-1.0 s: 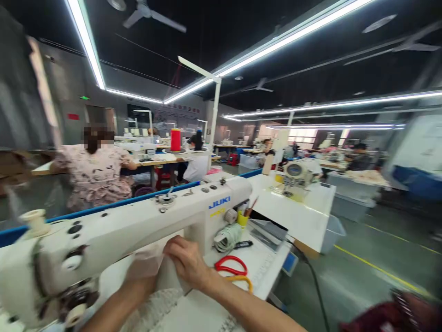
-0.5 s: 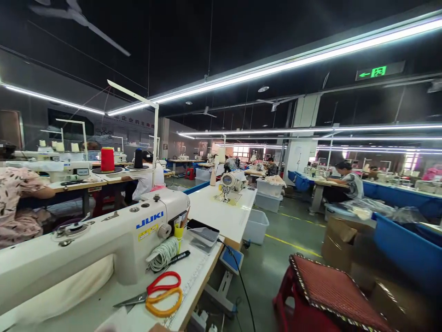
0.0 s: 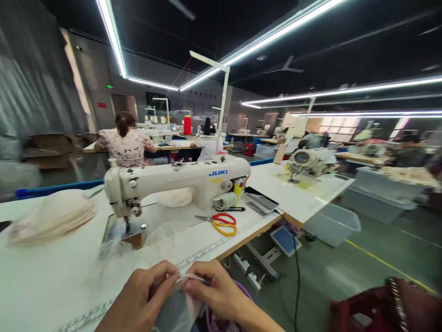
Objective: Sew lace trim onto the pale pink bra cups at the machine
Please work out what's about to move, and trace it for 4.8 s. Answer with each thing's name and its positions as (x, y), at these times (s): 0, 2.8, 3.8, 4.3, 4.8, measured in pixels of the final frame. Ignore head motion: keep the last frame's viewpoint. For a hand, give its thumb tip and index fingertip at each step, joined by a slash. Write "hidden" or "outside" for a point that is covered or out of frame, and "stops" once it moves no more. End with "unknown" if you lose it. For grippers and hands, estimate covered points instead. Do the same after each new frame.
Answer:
sheer pale fabric piece with lace: (181, 302) (120, 265) (121, 250) (107, 254) (118, 249)
white lace cup panel: (168, 237) (175, 213) (173, 210) stops
left hand: (179, 276)/(177, 298) (107, 283)/(116, 273) (123, 234)/(123, 244) (88, 254)/(92, 258) (113, 236)/(112, 245)
right hand: (180, 289)/(184, 292) (173, 218)/(166, 217) (138, 239)/(133, 246) (125, 234)/(116, 236) (122, 244)/(123, 230)

